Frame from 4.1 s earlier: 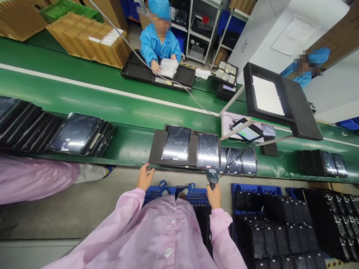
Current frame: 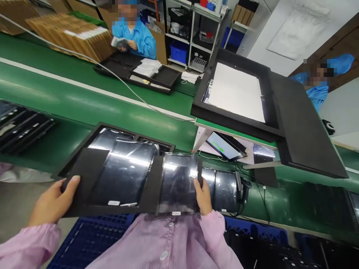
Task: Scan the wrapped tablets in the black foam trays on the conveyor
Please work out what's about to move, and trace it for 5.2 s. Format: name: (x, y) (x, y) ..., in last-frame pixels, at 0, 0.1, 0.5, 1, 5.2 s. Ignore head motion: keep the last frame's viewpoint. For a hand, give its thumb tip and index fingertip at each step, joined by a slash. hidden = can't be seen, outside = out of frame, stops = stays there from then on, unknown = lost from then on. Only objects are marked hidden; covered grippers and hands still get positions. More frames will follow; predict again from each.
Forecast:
black foam sheet: (143, 183) (158, 187) (216, 200) (207, 189) (227, 193)
plastic-wrapped tablet: (125, 173) (139, 178) (200, 190) (192, 182) (205, 185)
plastic-wrapped tablet: (178, 184) (193, 189) (243, 207) (229, 193) (277, 214)
right hand: (196, 179)/(197, 176) (209, 184)/(209, 181) (247, 198)/(245, 197) (235, 192)/(235, 188) (272, 189)/(266, 190)

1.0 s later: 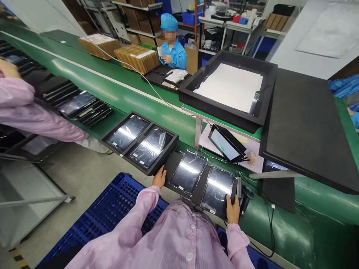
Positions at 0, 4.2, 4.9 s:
black foam sheet: (202, 185) (221, 195) hidden
plastic-wrapped tablet: (188, 173) (199, 179) (200, 183)
plastic-wrapped tablet: (218, 191) (264, 226) (220, 197)
left hand: (165, 171)/(164, 166) (206, 195)/(206, 181) (202, 162)/(202, 158)
right hand: (229, 195)/(233, 194) (275, 204)/(269, 206) (240, 178)/(241, 182)

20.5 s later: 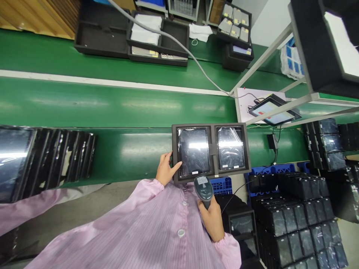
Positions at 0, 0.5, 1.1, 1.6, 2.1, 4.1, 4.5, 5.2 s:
handheld barcode scanner: (204, 190) (204, 190) (204, 191) (263, 166) (284, 162) (236, 181) (241, 180) (243, 180)
black foam tray with two tablets: (213, 150) (212, 151) (212, 150) (225, 154) (238, 158) (256, 147) stops
right hand: (201, 199)/(201, 194) (201, 200)/(202, 192) (201, 201)/(202, 194) (254, 170)/(252, 170) (279, 165)/(275, 162) (233, 188)/(233, 187) (237, 185)/(237, 185) (239, 185)/(239, 187)

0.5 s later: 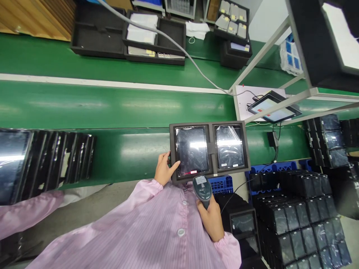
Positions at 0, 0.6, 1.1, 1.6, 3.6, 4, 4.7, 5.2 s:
handheld barcode scanner: (203, 190) (203, 190) (262, 164) (285, 160) (236, 180) (241, 179) (243, 179) (204, 184)
black foam tray with two tablets: (211, 149) (211, 149) (224, 153) (237, 156) (256, 145) stops
right hand: (200, 200)/(201, 192) (200, 200)/(200, 194) (253, 169)/(252, 169) (279, 163)/(275, 160) (233, 187)/(232, 186) (237, 184)/(237, 184) (238, 184)/(239, 185) (203, 194)/(202, 189)

